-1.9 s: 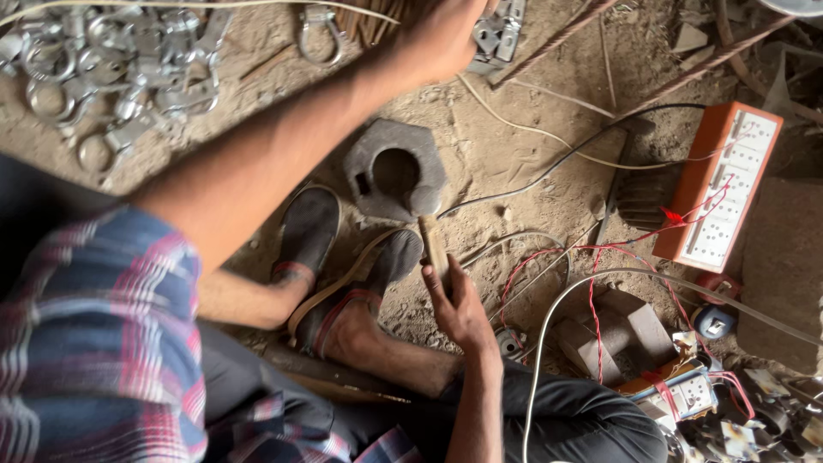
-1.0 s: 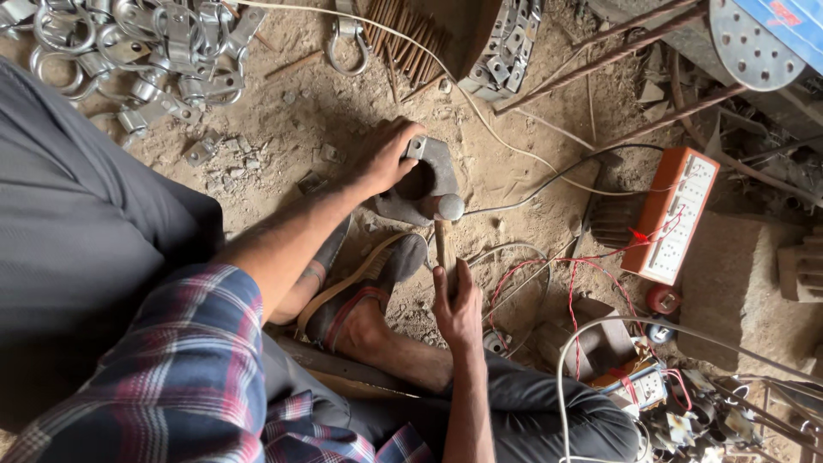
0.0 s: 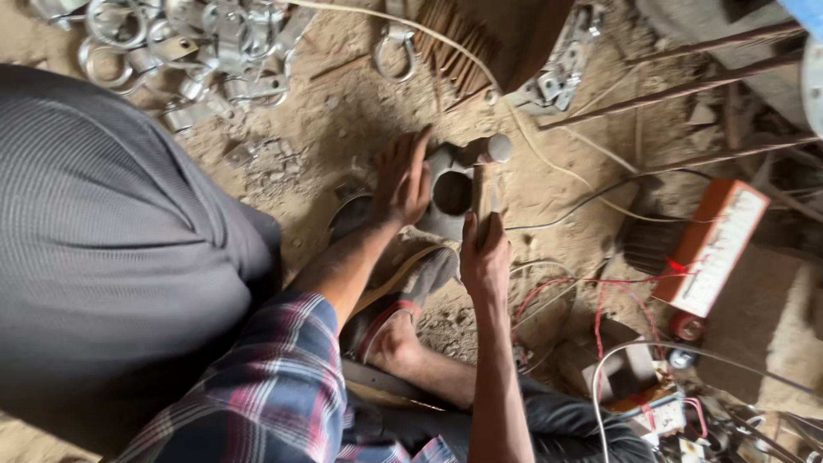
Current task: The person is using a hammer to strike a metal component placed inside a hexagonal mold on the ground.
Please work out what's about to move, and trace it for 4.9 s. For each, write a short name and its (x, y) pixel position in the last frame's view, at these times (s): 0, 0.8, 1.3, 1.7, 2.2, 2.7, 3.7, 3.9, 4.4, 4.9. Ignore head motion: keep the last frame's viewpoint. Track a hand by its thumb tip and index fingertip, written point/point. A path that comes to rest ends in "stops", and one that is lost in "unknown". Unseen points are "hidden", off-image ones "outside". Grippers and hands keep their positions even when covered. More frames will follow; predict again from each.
wooden-handled hammer: (485, 177) (483, 179) (598, 184) (485, 186) (516, 193) (511, 190) (489, 260) (472, 251) (472, 248) (552, 214)
left hand: (426, 163)/(429, 123) (424, 162)/(431, 126) (425, 166)/(429, 141) (424, 168)/(430, 140) (427, 171)/(451, 153) (426, 171)/(435, 120) (472, 143)/(467, 138) (471, 136)/(467, 118) (443, 130)/(454, 113) (421, 139)/(432, 110)
right hand: (472, 216)/(475, 234) (470, 218)/(474, 234) (541, 228)/(548, 205) (470, 220)/(473, 234) (500, 231)/(496, 246) (492, 219)/(490, 233) (477, 291)/(482, 298) (467, 286)/(464, 301) (470, 280)/(467, 304) (520, 249)/(522, 253)

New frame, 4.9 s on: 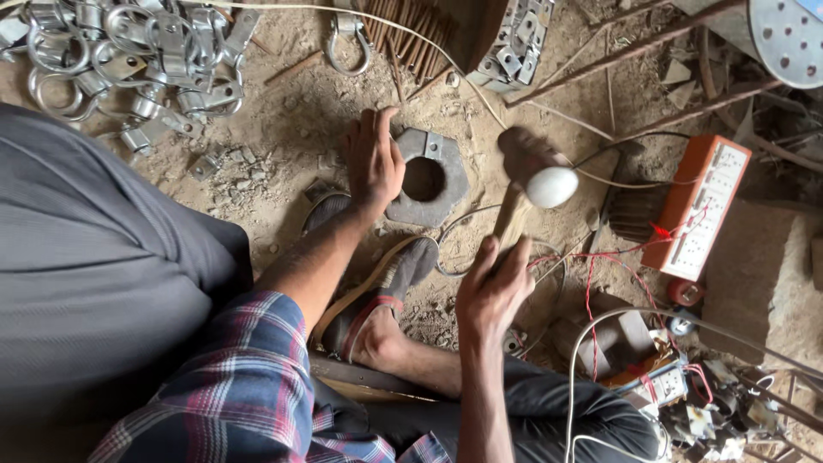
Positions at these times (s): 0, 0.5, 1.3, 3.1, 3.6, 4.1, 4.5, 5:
wooden-handled hammer: (521, 199) (449, 172) (455, 178) (470, 214) (466, 219) stops
small metal plate with hole: (328, 161) (328, 161) (328, 161) (328, 161) (328, 161) (328, 161) (330, 161) (423, 132)
left hand: (386, 140)/(392, 109) (391, 146)/(392, 115) (398, 147)/(409, 103) unknown
right hand: (493, 239)/(498, 242) (445, 210)/(458, 222) (448, 216)/(459, 226) (464, 257)/(472, 273) (459, 263)/(470, 273) (450, 262)/(469, 263) (455, 258)/(461, 274) (453, 264)/(468, 264)

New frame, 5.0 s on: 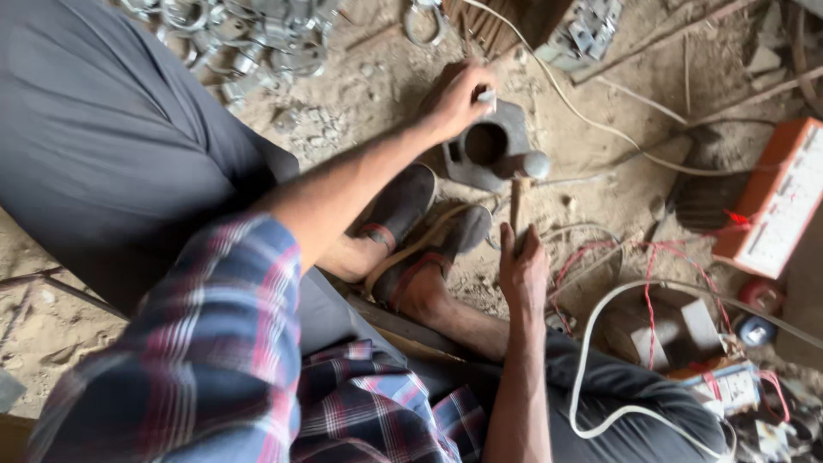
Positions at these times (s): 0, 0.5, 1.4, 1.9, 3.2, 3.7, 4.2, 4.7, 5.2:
wooden-handled hammer: (521, 190) (522, 186) (517, 132) (530, 121) (500, 137) (510, 123) (504, 140) (516, 192) (509, 212)
small metal plate with hole: (486, 98) (494, 103) (492, 105) (491, 106) hidden hidden hidden (488, 105) (499, 108)
left hand: (494, 103)/(494, 87) (493, 116)/(494, 87) (465, 120)/(466, 67) (458, 120)/(464, 68) (454, 124)/(459, 69) (457, 123)/(460, 70) (454, 127)/(459, 72) (460, 128)/(493, 94) (497, 103)/(488, 102)
right hand: (506, 232)/(520, 237) (507, 234)/(520, 239) (515, 167)/(513, 188) (533, 172)/(528, 183) (503, 171)/(511, 183) (524, 159)/(521, 180) (505, 174)/(508, 187) (523, 226)/(522, 237) (511, 256)/(510, 263)

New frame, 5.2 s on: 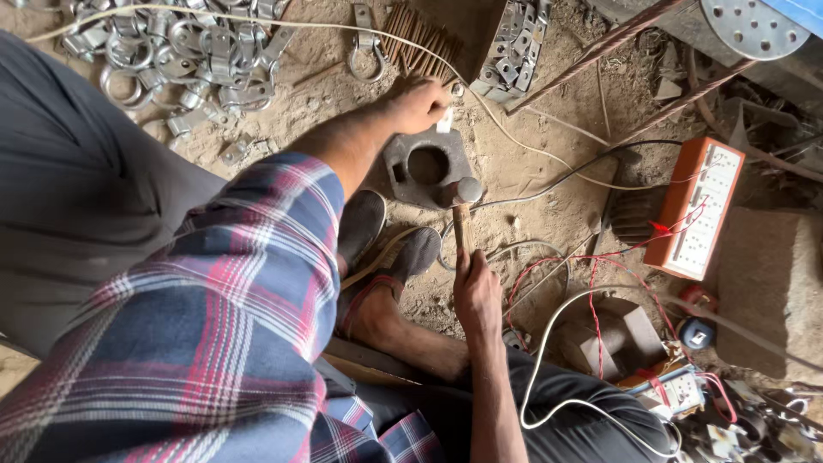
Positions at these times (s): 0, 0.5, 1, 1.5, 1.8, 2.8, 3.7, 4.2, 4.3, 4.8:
wooden-handled hammer: (460, 216) (460, 214) (462, 211) (507, 138) (452, 147) (465, 149) (418, 184) stops
small metal plate with hole: (444, 121) (438, 131) (413, 91) stops
left hand: (442, 117)/(434, 116) (423, 133)/(432, 111) (428, 149)/(426, 93) (393, 120)/(377, 78) (399, 121)/(383, 75) (390, 110)/(382, 76) stops
right hand: (465, 258)/(465, 265) (464, 257)/(462, 268) (466, 253)/(470, 251) (489, 186)/(497, 177) (448, 186)/(455, 200) (460, 186)/(465, 193) (610, 336)/(640, 309) outside/(692, 454) outside/(691, 449) (591, 326)/(614, 307)

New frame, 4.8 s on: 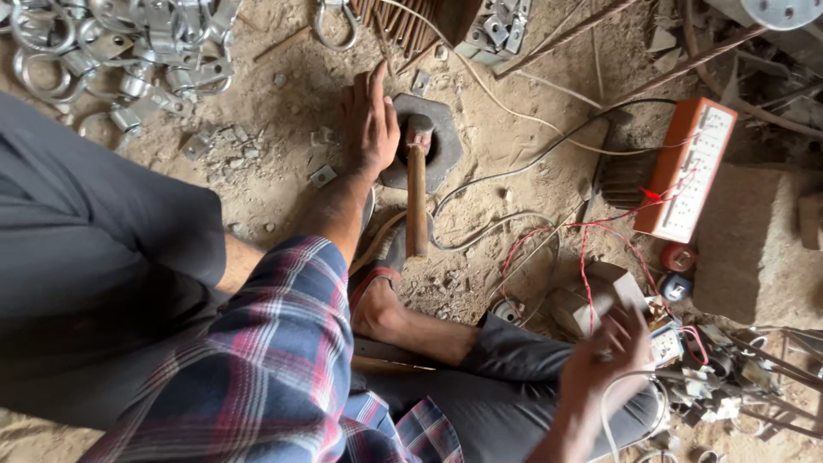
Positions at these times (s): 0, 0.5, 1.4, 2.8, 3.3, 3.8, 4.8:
wooden-handled hammer: (417, 176) (413, 165) (433, 138) (438, 141) (440, 153) (425, 154) (432, 162)
small metal plate with hole: (420, 82) (420, 82) (468, 58) hidden hidden hidden hidden
small metal plate with hole: (323, 175) (323, 175) (323, 175) (323, 175) (323, 175) (348, 162) (431, 118)
left hand: (386, 99)/(379, 59) (386, 107)/(388, 70) (424, 59)/(430, 33) unknown
right hand: (608, 322)/(631, 302) (416, 198)/(429, 175) (434, 187)/(458, 153) (440, 189)/(464, 155) (426, 196)/(458, 157) (416, 207)/(436, 165) (422, 211)/(448, 174)

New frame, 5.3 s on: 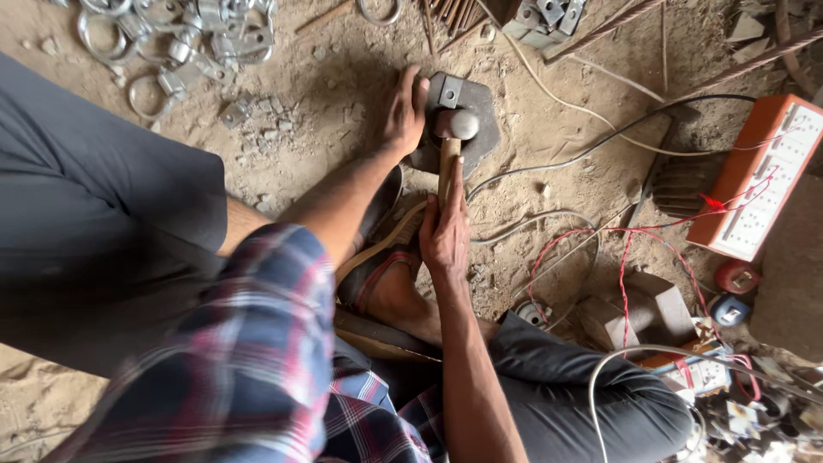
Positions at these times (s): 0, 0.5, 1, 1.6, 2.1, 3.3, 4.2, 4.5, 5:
wooden-handled hammer: (451, 150) (553, 100) (463, 109) (487, 167) (493, 169) (488, 156) (470, 104) (480, 106) (486, 110)
left hand: (422, 82)/(416, 69) (414, 85)/(413, 70) (407, 86)/(402, 68) (431, 48)/(438, 31) (437, 43)/(442, 40) (421, 72)/(414, 53) (405, 90)/(400, 49) (437, 97)/(451, 59) (459, 120)/(455, 79)
right hand: (437, 197)/(465, 159) (506, 165)/(543, 133) (459, 159)/(476, 112) (472, 209)/(496, 174) (473, 209)/(501, 177) (474, 201)/(500, 167) (459, 158)/(486, 114) (463, 157)/(489, 118) (471, 163)/(498, 127)

